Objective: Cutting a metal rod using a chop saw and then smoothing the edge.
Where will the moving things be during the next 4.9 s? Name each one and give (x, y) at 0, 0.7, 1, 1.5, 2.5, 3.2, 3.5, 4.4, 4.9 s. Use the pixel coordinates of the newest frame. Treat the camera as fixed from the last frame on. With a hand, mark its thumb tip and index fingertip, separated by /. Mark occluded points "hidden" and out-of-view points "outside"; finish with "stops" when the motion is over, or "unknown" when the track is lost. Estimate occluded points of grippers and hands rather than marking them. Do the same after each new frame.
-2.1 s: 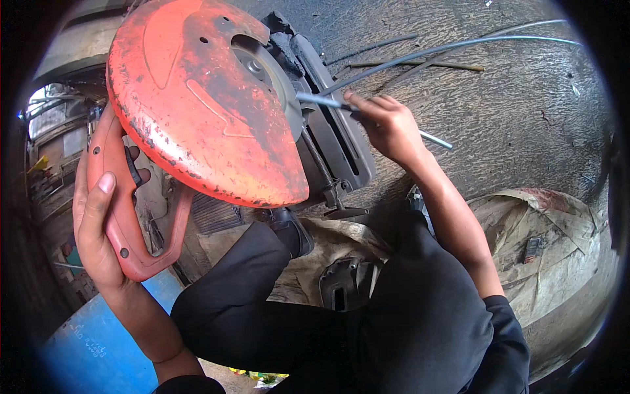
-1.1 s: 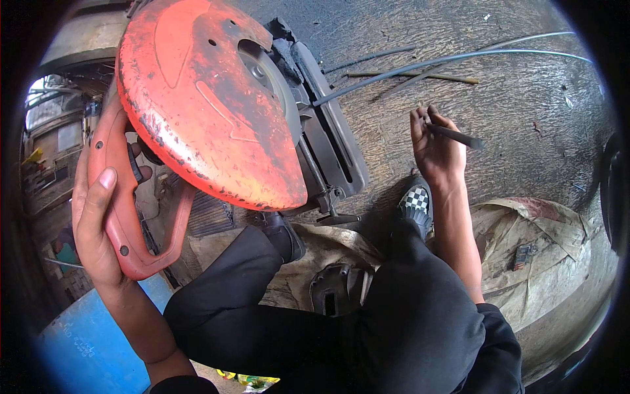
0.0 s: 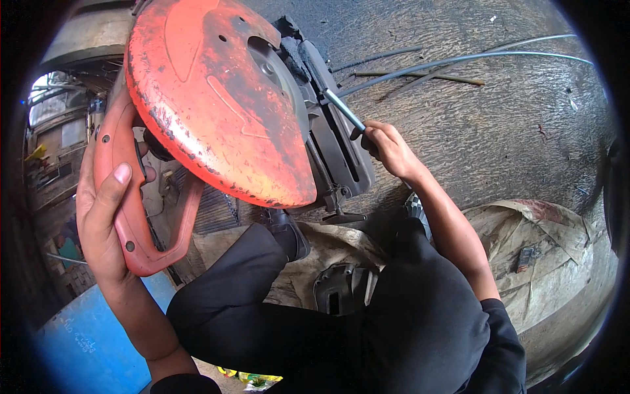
short gray metal rod: (369, 136) (355, 143) (353, 141) (354, 138) (356, 137) (358, 138) (356, 139) (391, 96) (392, 85)
left hand: (119, 162)/(123, 124) (114, 163)/(117, 125) (114, 162)/(117, 123) (114, 163)/(115, 123) (120, 167)/(117, 121) (129, 173)/(119, 126) (125, 171)/(117, 129) (132, 171)/(123, 130) (122, 167)/(118, 123)
right hand: (368, 129)/(363, 141) (348, 140)/(345, 150) (347, 142)/(346, 141) (346, 142)/(346, 134) (347, 141)/(344, 131) (349, 138)/(349, 137) (347, 145)/(345, 132) (378, 108)/(357, 96) unknown

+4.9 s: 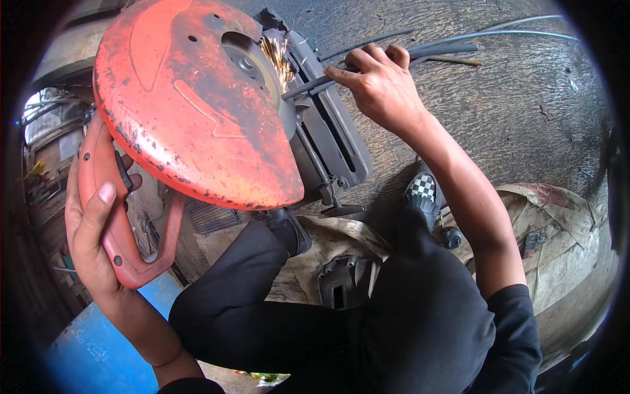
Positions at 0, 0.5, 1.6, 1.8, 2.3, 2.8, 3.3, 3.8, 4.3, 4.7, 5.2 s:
short gray metal rod: (382, 69) (382, 55) hidden (73, 362) (85, 349) (83, 318) (413, 57) (382, 105) (371, 107) (374, 101) (378, 90)
chop saw with red guard and handle: (197, 103) (197, 102) (90, 381) (90, 381) (90, 381) (90, 381) (111, 193) (192, 92) (200, 94) stops

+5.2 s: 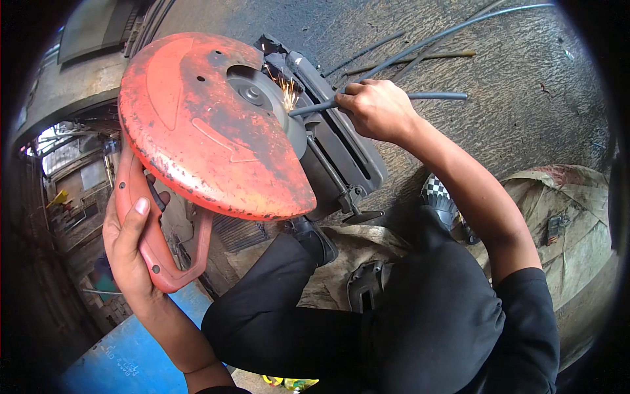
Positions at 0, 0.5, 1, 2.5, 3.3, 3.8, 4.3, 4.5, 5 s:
short gray metal rod: (378, 98) (169, 90) (80, 317) (120, 301) (253, 246) stops
chop saw with red guard and handle: (215, 126) (221, 124) (238, 97) stops
left hand: (139, 198)/(134, 158) (155, 172)/(115, 156) (79, 253)/(84, 235) (119, 273)/(128, 268) (254, 237)/(262, 240) stops
right hand: (355, 109)/(350, 105) (231, 66)/(233, 48) (98, 311)/(97, 284) (135, 285)/(125, 275) (279, 240)/(277, 234) (278, 239)/(277, 232) unknown

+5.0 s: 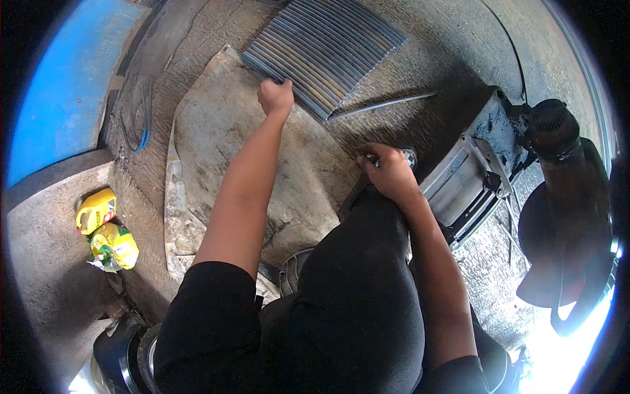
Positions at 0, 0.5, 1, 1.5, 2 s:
left hand: (288, 81)/(280, 89) (288, 80)/(280, 87) (288, 81)/(278, 85) (288, 80)/(279, 86) (324, 83)/(316, 90)
right hand: (365, 162)/(365, 150) (362, 158)/(364, 147) (362, 160)/(364, 148) (361, 157)/(364, 149) (380, 144)/(383, 133)

